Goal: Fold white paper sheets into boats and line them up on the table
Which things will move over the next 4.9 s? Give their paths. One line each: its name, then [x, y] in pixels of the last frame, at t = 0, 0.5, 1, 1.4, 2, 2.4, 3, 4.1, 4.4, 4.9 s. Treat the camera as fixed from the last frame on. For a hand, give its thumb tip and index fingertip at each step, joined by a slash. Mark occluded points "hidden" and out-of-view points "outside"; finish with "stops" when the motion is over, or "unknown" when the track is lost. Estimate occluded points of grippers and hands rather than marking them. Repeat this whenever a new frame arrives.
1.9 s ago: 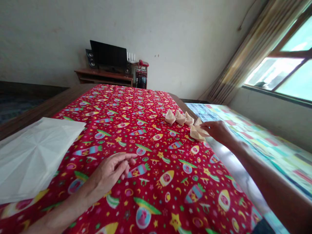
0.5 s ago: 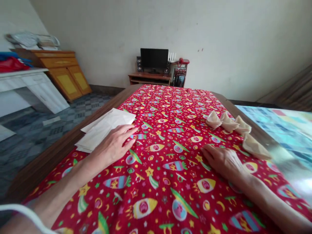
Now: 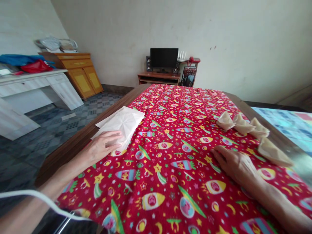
white paper sheet: [122, 125] [123, 122] [183, 138] [192, 146] [190, 146] [190, 159] [187, 144] stops
left hand: [123, 145]/[123, 137] [122, 135]/[121, 137] [187, 162]/[184, 163] [181, 174]/[194, 154] [171, 154]/[176, 155] [173, 159]/[180, 156] [170, 146]/[166, 153] unknown
right hand: [213, 153]/[216, 155] [213, 152]/[216, 156] [203, 162]/[198, 150] [206, 164]/[195, 161] [209, 160]/[206, 164] [202, 173]/[194, 164] [201, 149]/[206, 158] [200, 148]/[202, 153] stops

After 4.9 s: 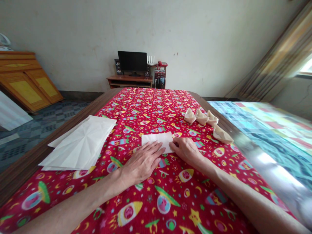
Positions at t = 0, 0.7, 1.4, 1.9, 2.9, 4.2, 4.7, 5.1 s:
left hand: [160, 159]/[166, 149] [160, 160]/[166, 151] [139, 168]/[148, 156] [147, 157]/[150, 151] [142, 150]/[150, 142] [148, 148]/[142, 154] [152, 151]/[158, 144] [157, 160]/[165, 149]
right hand: [172, 143]/[175, 149] [166, 158]/[159, 146] [174, 163]/[169, 155] [153, 156]/[153, 158] [162, 152]/[158, 152] [166, 147]/[170, 152] stops

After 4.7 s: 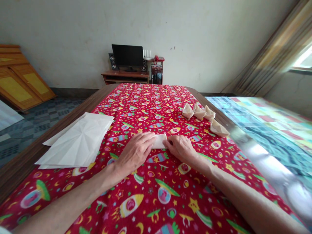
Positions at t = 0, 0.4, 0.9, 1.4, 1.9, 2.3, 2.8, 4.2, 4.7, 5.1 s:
white paper sheet: [157, 141] [156, 140] [156, 140] [155, 141] [156, 141] [156, 141] [165, 126] [160, 140] stops
left hand: [152, 146]/[157, 139] [157, 155]/[164, 144] [157, 155]/[164, 146] [153, 157]/[161, 147] [141, 159]/[149, 150] [140, 158]/[149, 149] [137, 150]/[148, 136] [152, 147]/[147, 152] stops
right hand: [165, 141]/[170, 146] [166, 140]/[171, 145] [166, 140]/[169, 142] [167, 158]/[162, 152] [171, 156]/[166, 154] [166, 142]/[170, 142] [175, 133]/[177, 136] [167, 160]/[164, 156] stops

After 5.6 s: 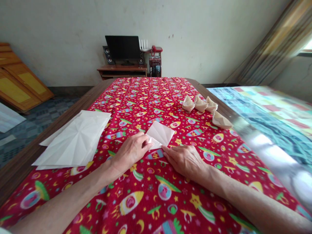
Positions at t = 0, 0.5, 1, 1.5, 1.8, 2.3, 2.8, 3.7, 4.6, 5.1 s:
white paper sheet: [159, 135] [159, 135] [159, 135] [158, 136] [159, 135] [159, 144] [157, 141] [155, 139] [159, 141] [159, 141]
left hand: [151, 143]/[146, 147] [156, 154]/[163, 148] [148, 160]/[157, 148] [138, 159]/[147, 150] [150, 154]/[159, 148] [146, 145]/[156, 142] [141, 157]/[154, 150] [144, 159]/[157, 151] [141, 161]/[157, 153] [141, 163]/[157, 154]
right hand: [166, 154]/[164, 151] [166, 154]/[164, 152] [166, 153]/[165, 153] [165, 154]/[164, 153] [174, 142]/[166, 136] [168, 160]/[164, 159] [163, 146]/[166, 151] [161, 144]/[166, 147] [173, 163]/[163, 152] [176, 162]/[165, 155]

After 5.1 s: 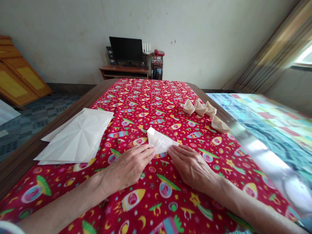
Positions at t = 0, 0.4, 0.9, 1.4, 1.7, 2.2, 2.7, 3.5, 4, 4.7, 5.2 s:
left hand: [143, 162]/[158, 154] [153, 147]/[163, 144] [153, 145]/[162, 139] [148, 150]/[157, 148] [140, 160]/[158, 150] [139, 160]/[158, 152] [139, 161]/[157, 153] [143, 157]/[161, 150] [136, 162]/[157, 156] [157, 145]/[161, 126] [158, 146]/[161, 132]
right hand: [176, 162]/[167, 155] [172, 157]/[168, 157] [165, 148]/[166, 143] [162, 144]/[167, 146] [162, 144]/[167, 146] [162, 144]/[167, 146] [163, 147]/[161, 142] [176, 161]/[166, 156] [174, 159]/[168, 157] [171, 147]/[175, 143] [174, 146]/[176, 145]

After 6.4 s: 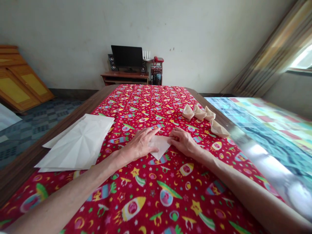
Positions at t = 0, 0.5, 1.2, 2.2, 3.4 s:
left hand: [156, 149]/[160, 129] [154, 144]/[154, 138] [147, 145]/[148, 147] [156, 162]/[161, 149] [150, 148]/[146, 144]
right hand: [169, 140]/[170, 142] [167, 142]/[167, 143] [170, 145]/[168, 147] [165, 159]/[161, 148] [165, 146]/[165, 131]

